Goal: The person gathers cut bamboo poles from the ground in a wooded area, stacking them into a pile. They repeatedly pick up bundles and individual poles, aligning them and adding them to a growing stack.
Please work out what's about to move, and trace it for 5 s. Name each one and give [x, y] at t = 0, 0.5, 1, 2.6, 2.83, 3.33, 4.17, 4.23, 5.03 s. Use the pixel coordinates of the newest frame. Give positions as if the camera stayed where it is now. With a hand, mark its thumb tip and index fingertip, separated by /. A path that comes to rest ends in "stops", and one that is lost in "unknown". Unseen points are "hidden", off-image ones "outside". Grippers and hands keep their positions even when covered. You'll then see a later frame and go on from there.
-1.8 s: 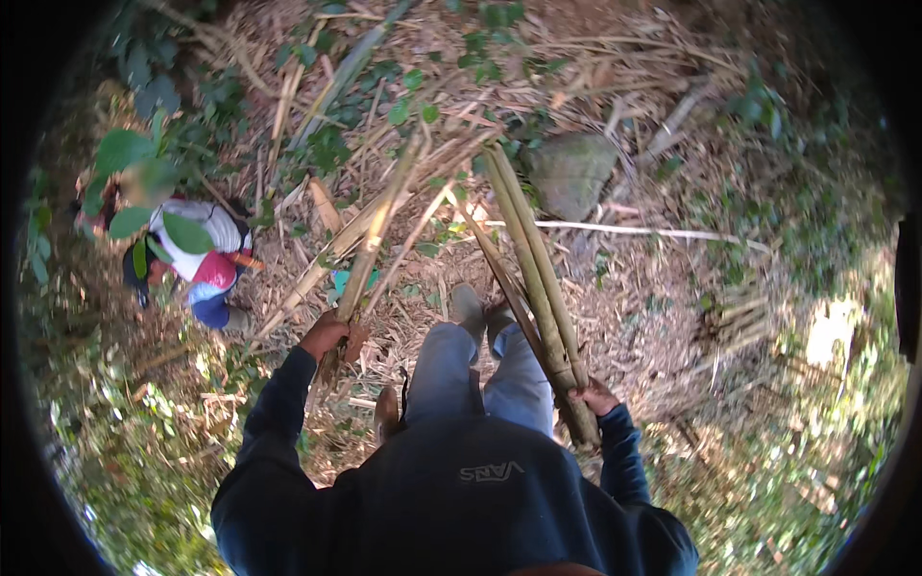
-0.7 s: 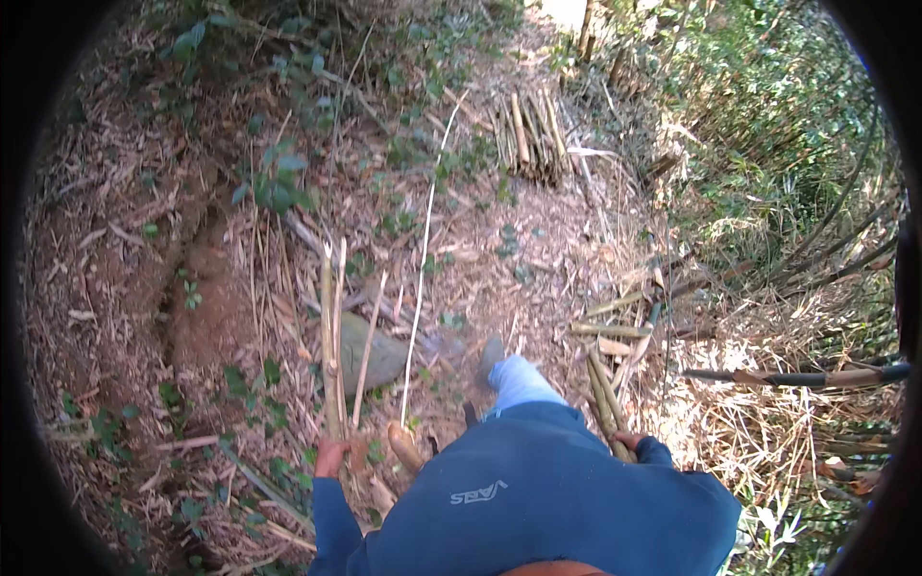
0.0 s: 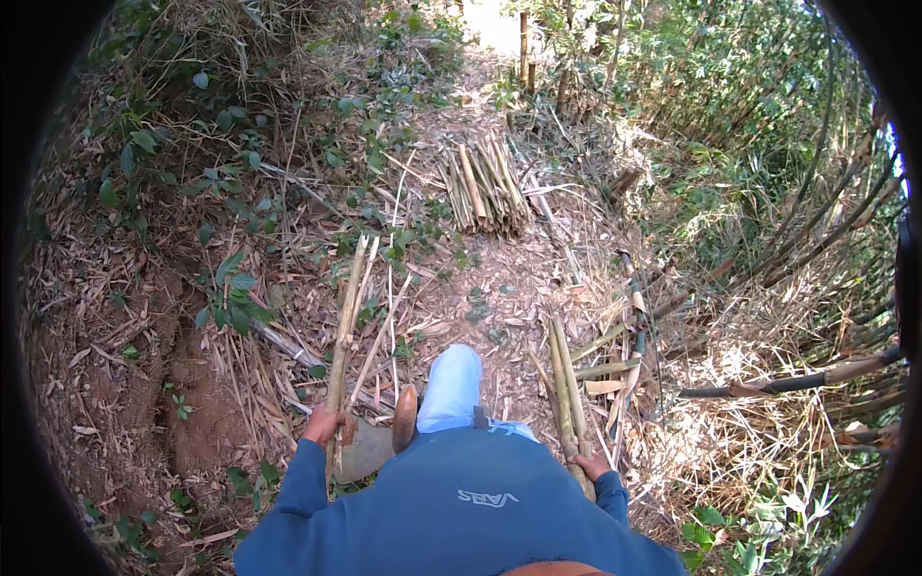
bundle of thin, pale split bamboo poles: [350, 346] [408, 243] [411, 185] [476, 192] [476, 190] [474, 193] hidden hidden hidden
bundle of thick, olive-green bamboo poles: [568, 403] [579, 350] [564, 199] [491, 162] [491, 162] [491, 162] hidden hidden hidden
left hand: [346, 416]/[346, 408] [395, 304]/[394, 299] [412, 218]/[412, 215] [479, 196]/[466, 200] [479, 191]/[466, 198] [473, 207]/[463, 211] [473, 236]/[469, 249] [465, 237]/[464, 248] [470, 262]/[468, 269]
right hand: [573, 461]/[583, 459] [573, 408]/[581, 415] [583, 256]/[585, 260] [485, 203]/[495, 197] [485, 201]/[493, 194] [502, 214]/[506, 211] [548, 238]/[551, 247] [554, 240]/[556, 248] [598, 281]/[595, 286]

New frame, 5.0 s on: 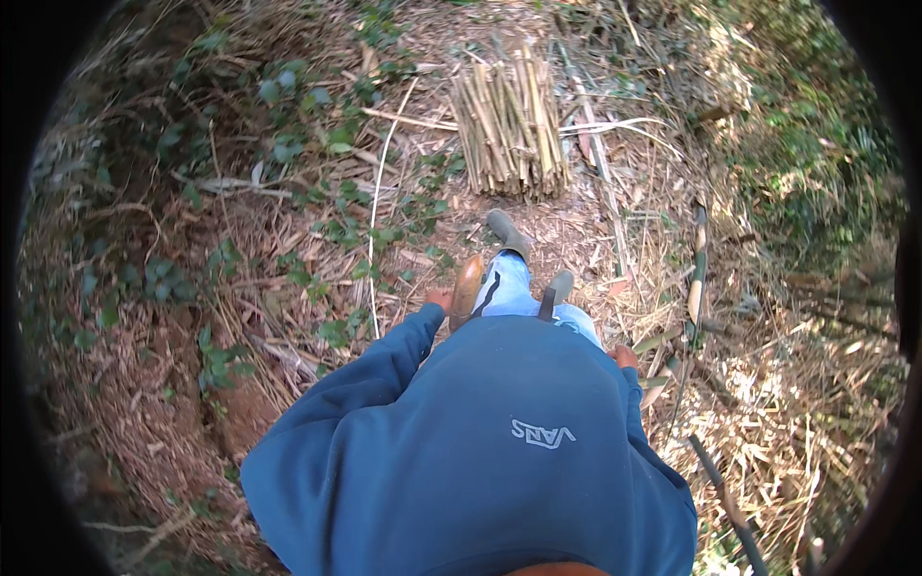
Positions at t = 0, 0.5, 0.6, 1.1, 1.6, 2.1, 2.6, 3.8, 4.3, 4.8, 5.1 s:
large bundle of mixed tan and green bamboo poles: hidden hidden hidden outside outside outside outside outside outside [512, 8] [452, 47]
left hand: [451, 293]/[451, 297] [463, 325]/[463, 331] [461, 320]/[464, 326] [457, 292]/[459, 298] [462, 110]/[443, 102] [445, 22]/[421, 17] outside outside [610, 1]/outside [567, 51]/[545, 45] [499, 85]/[481, 88]
right hand: [617, 342]/[614, 341] [647, 318]/[644, 316] [640, 317]/[637, 315] [630, 333]/[625, 333] [636, 128]/[649, 116] outside outside outside outside [562, 22]/[555, 39] [483, 62]/[482, 77]

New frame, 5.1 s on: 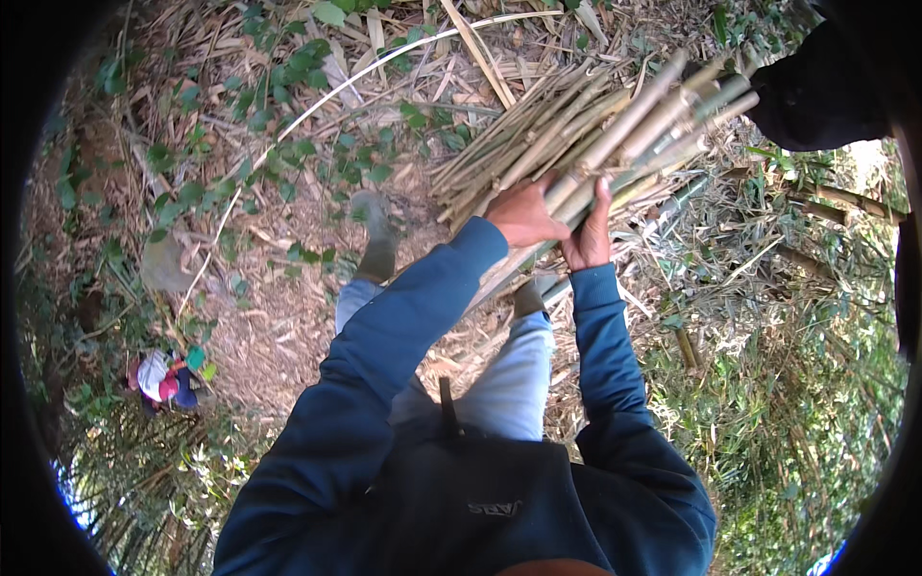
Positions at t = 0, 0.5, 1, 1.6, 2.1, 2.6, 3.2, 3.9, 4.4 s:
large bundle of mixed tan and green bamboo poles: [591, 180] [493, 116] [491, 130] [494, 128] [498, 130] [496, 131] [493, 137] [495, 126] [495, 126]
left hand: [562, 234]/[556, 176] [502, 127]/[498, 119] [492, 125]/[485, 104] [493, 128]/[492, 106] [493, 132]/[499, 114] [485, 133]/[490, 115] [473, 126]/[463, 114] [393, 301]/[385, 277] [401, 322]/[387, 292]
right hand: [606, 180]/[580, 168] [517, 95]/[506, 100] [509, 118]/[514, 130] [518, 121]/[517, 126] [520, 123]/[525, 136] [517, 118]/[516, 103] [521, 121]/[515, 105] [555, 355]/[563, 349] [600, 345]/[598, 335]

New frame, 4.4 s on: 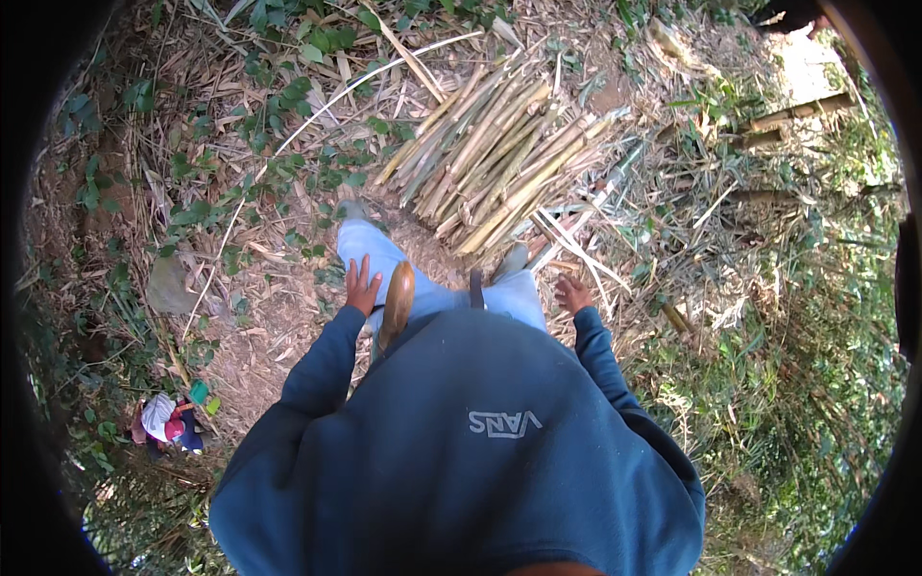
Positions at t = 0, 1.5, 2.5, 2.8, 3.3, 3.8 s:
left hand: [377, 277]/[364, 256] [378, 409]/[384, 406] [321, 437]/[326, 431] [336, 438]/[345, 431] [319, 440]/[324, 436] [243, 457]/[245, 454]
right hand: [558, 278]/[556, 273] [379, 276]/[382, 271] [271, 260]/[261, 253] [201, 286]/[207, 282] [166, 368]/[170, 363] [217, 351]/[218, 346]

